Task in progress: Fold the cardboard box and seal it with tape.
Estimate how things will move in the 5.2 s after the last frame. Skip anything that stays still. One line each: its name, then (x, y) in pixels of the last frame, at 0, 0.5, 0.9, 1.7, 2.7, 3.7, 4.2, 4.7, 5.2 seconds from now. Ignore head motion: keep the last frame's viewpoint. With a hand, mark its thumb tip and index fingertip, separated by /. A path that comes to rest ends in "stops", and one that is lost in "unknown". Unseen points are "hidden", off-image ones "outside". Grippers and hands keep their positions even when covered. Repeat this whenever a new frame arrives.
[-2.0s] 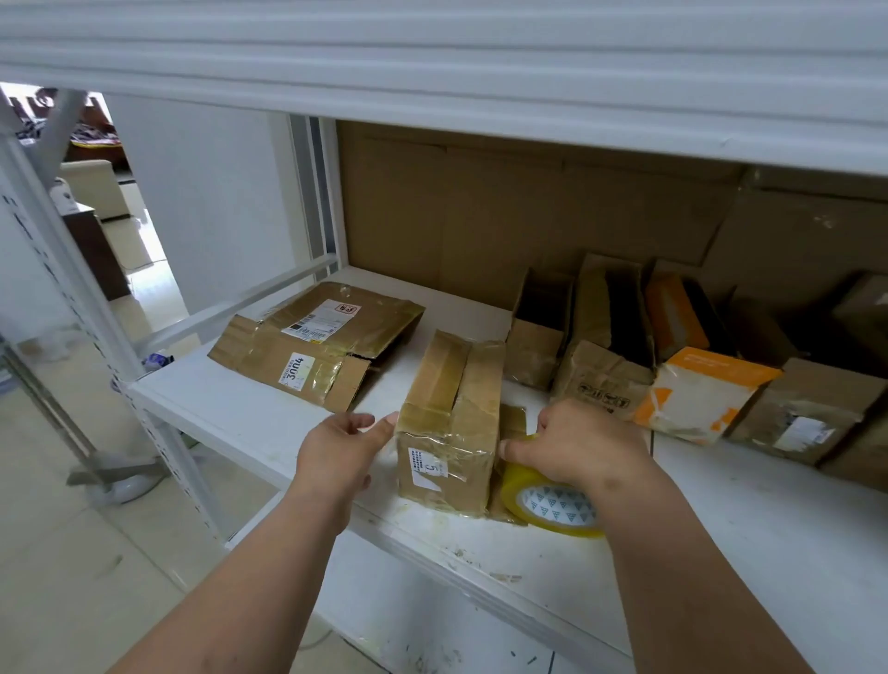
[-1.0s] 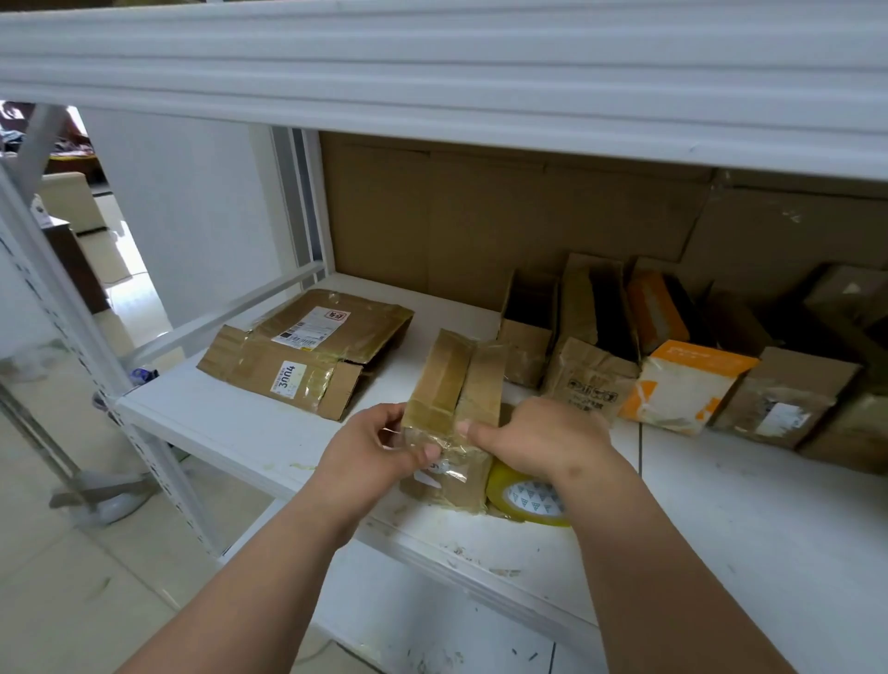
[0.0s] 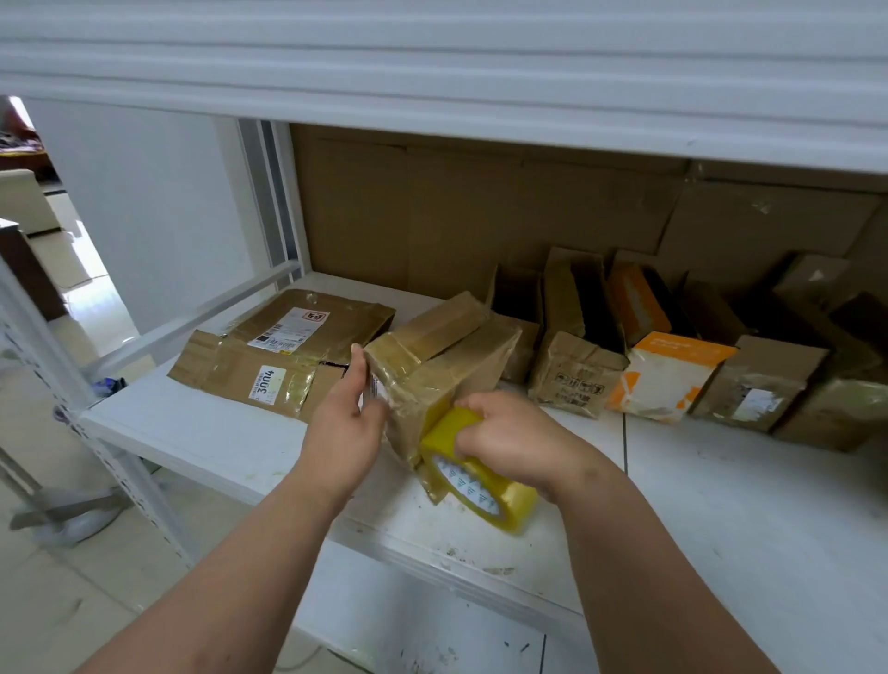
small cardboard box: (437, 372) (405, 376) (412, 376) (403, 371) stops
yellow tape roll: (477, 475) (418, 476) (409, 478) (393, 494) (401, 495) stops
green utility knife: hidden (512, 450) (512, 450) (512, 450) (526, 463) (372, 408) (399, 407) (435, 425) (475, 444)
left hand: (379, 386)/(357, 338) (398, 401)/(321, 338) (394, 395)/(332, 332) (360, 407)/(355, 432) (383, 422)/(381, 431) (385, 422)/(379, 436) (373, 425)/(372, 433) (368, 422)/(374, 433) (354, 413)/(355, 426)
right hand: (457, 443)/(445, 411) (413, 471)/(418, 424) (418, 476)/(407, 468) (400, 469)/(389, 462) (542, 467)/(523, 452) (378, 403)/(382, 411) (406, 404)/(408, 415) (454, 431)/(444, 422) (371, 428)/(366, 436)

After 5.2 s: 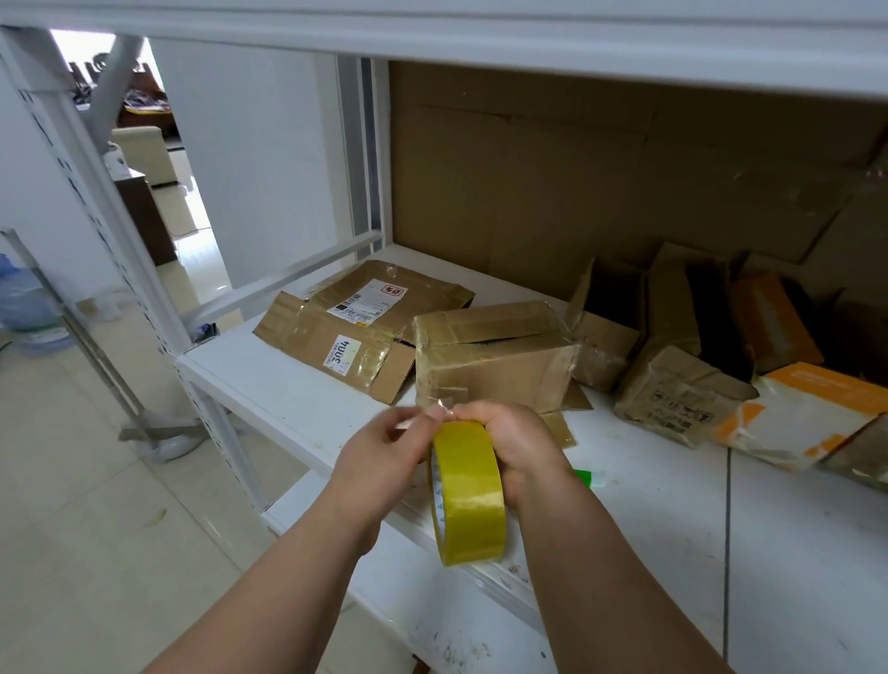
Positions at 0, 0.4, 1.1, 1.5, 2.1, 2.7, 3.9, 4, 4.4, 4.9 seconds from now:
small cardboard box: (493, 364) (498, 359) (491, 359) (479, 354) (478, 353) (442, 292) (509, 308) (512, 293) (508, 277) (513, 279)
yellow tape roll: (468, 492) (468, 494) (471, 492) (472, 466) (468, 471) (481, 486) (500, 420) (504, 408) (488, 378) (415, 381)
left hand: (430, 403)/(427, 415) (460, 387)/(460, 343) (447, 415)/(455, 355) (423, 388)/(446, 348) (434, 388)/(446, 346) (365, 316)/(375, 330) (473, 336)/(485, 343) (479, 327)/(491, 332) (471, 303)/(479, 306) (370, 357)/(395, 322)
right hand: (444, 420)/(438, 428) (448, 420)/(447, 419) (461, 415)/(462, 416) (474, 398)/(471, 398) (475, 399)/(473, 400) (497, 412)/(504, 419) (514, 356)/(513, 357) (520, 341)/(516, 342) (521, 326)/(513, 324) (432, 329)/(431, 323)

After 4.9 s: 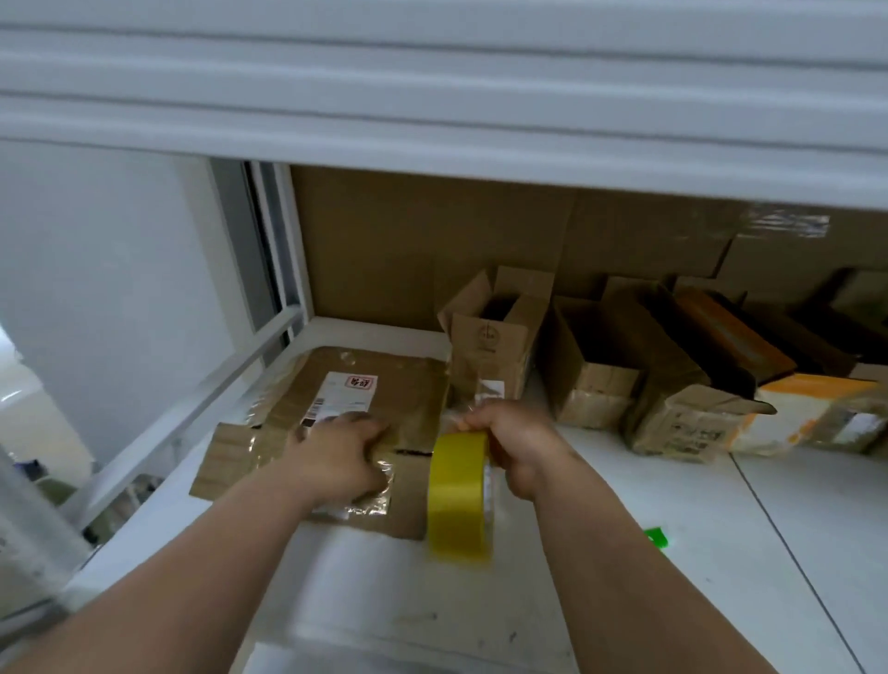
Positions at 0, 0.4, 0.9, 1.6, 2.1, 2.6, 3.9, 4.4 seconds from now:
cardboard box with shipping labels: (340, 431) (324, 433) (326, 438) (340, 472) (515, 536) outside outside outside
yellow tape roll: (459, 495) (447, 497) (458, 521) (523, 672) outside outside outside outside
left hand: (388, 480)/(390, 421) (414, 498)/(385, 427) (364, 454)/(366, 476) (92, 519)/(164, 503) (202, 586)/(217, 521) (571, 577)/(598, 562) outside outside
right hand: (457, 424)/(455, 419) (438, 429)/(435, 423) (467, 447)/(472, 443) (510, 546)/(525, 553) (667, 660)/outside outside outside outside

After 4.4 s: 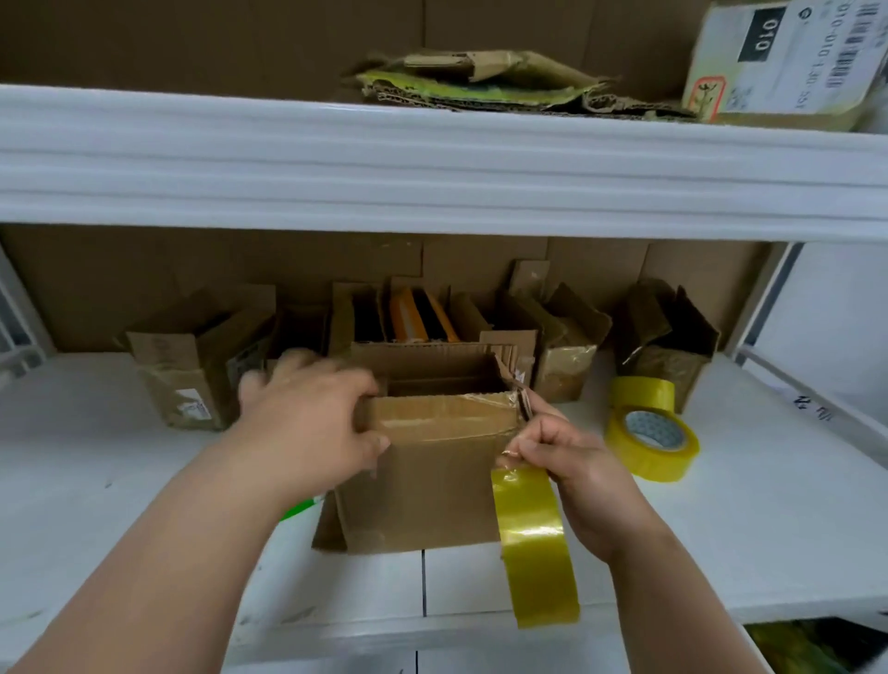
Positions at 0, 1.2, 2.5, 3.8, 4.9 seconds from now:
cardboard box with shipping labels: (423, 447) (445, 438) (488, 456) (512, 451) (512, 451)
yellow tape roll: (534, 545) (571, 522) (647, 475) (526, 506) (496, 509)
left hand: (395, 429)/(387, 392) (435, 393)/(419, 301) (472, 407)/(445, 373) (494, 412)/(465, 432) (486, 404)/(450, 437)
right hand: (511, 451)/(511, 462) (535, 435)/(533, 448) (598, 389)/(602, 391) (486, 403)/(479, 415) (543, 459)/(538, 456)

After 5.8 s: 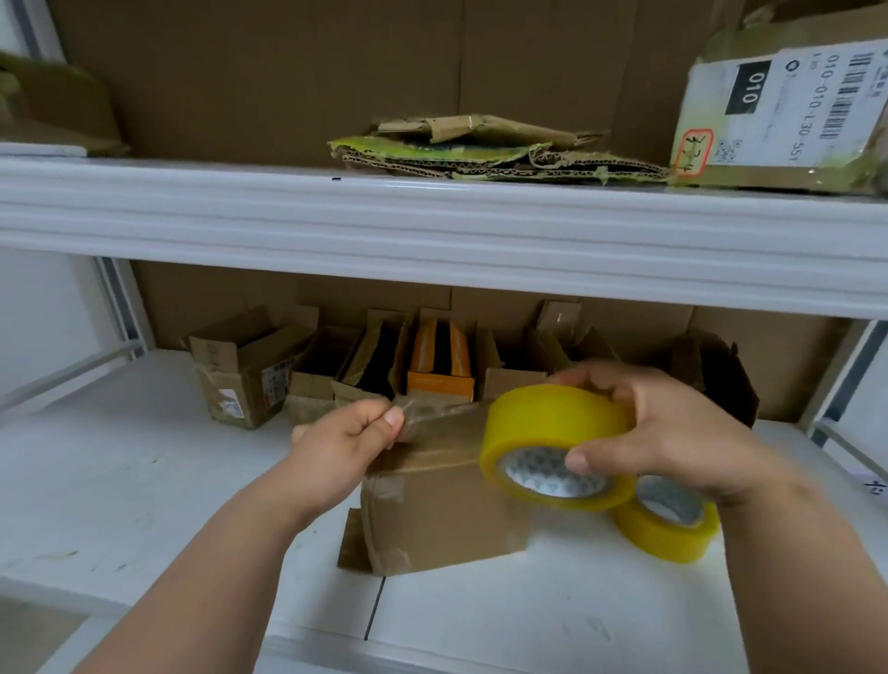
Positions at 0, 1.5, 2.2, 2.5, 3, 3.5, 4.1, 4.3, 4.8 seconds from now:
cardboard box with shipping labels: (441, 489) (441, 489) (443, 482) (444, 483) (452, 481) (449, 481) (453, 484) (455, 484) (441, 455)
yellow tape roll: (558, 447) (613, 416) (591, 426) (585, 426) (591, 428) (588, 440) (584, 451) (578, 455) (550, 477)
left hand: (397, 401)/(405, 435) (372, 394)/(389, 416) (349, 413)/(364, 444) (346, 404)/(351, 439) (370, 430)/(370, 440) (378, 429)/(390, 443) (543, 466)/(487, 392) (520, 468)/(482, 390) (528, 458)/(467, 394)
right hand: (567, 472)/(536, 394) (576, 383)/(575, 371) (544, 390)/(546, 388) (540, 386)/(544, 385) (544, 397)/(552, 398) (546, 405)/(551, 403) (542, 409)/(547, 410) (582, 418)/(560, 408) (590, 445)/(534, 445)

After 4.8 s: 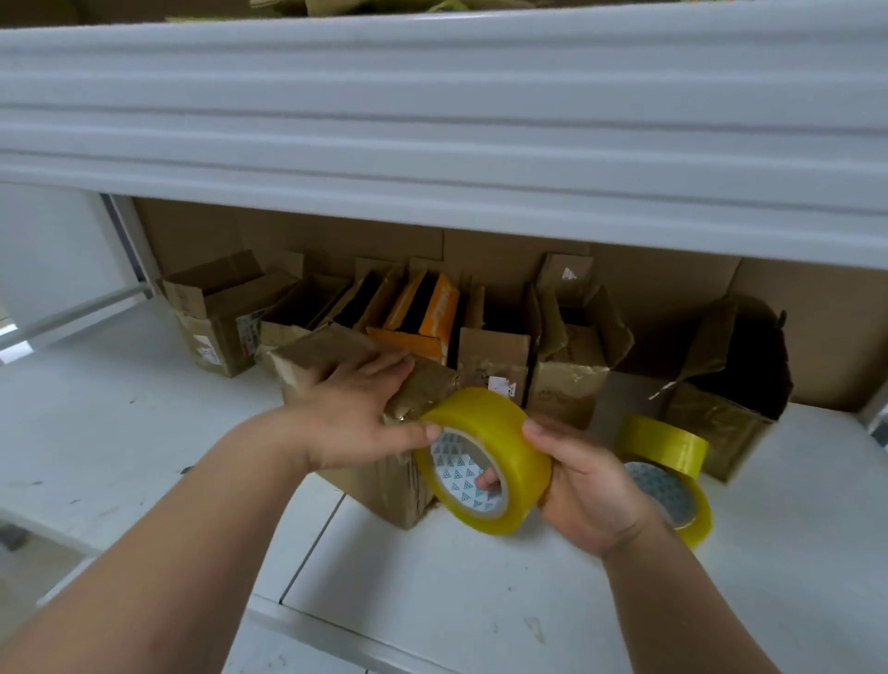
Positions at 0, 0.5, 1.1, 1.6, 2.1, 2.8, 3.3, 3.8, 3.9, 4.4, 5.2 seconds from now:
cardboard box with shipping labels: (364, 424) (379, 431) (358, 417) (342, 415) (333, 422) (315, 418) (314, 408) (314, 408) (314, 408) (348, 422) (346, 413)
yellow tape roll: (483, 460) (494, 535) (422, 543) (406, 552) stops
green utility knife: (190, 468) (190, 468) (190, 468) (190, 468) (190, 468) (248, 453) (241, 454) (309, 459) (340, 476) (453, 456) (412, 458)
left hand: (447, 438)/(416, 356) (420, 412)/(436, 372) (402, 413)/(408, 369) (385, 445)/(364, 356) (259, 426)/(246, 395) (232, 473)/(251, 441) (210, 463)/(252, 439) (294, 452)/(285, 428) (321, 467)/(323, 444) (357, 480)/(309, 402) (381, 480)/(307, 406)
right hand: (519, 430)/(474, 421) (516, 485)/(488, 501) (438, 548)/(414, 518) (410, 538)/(405, 520) (392, 488)/(409, 458) (393, 406)/(401, 422) (419, 386)/(411, 391) (333, 460)/(310, 407) (337, 478)/(320, 453) (450, 453)/(453, 453) (405, 454)/(395, 451)

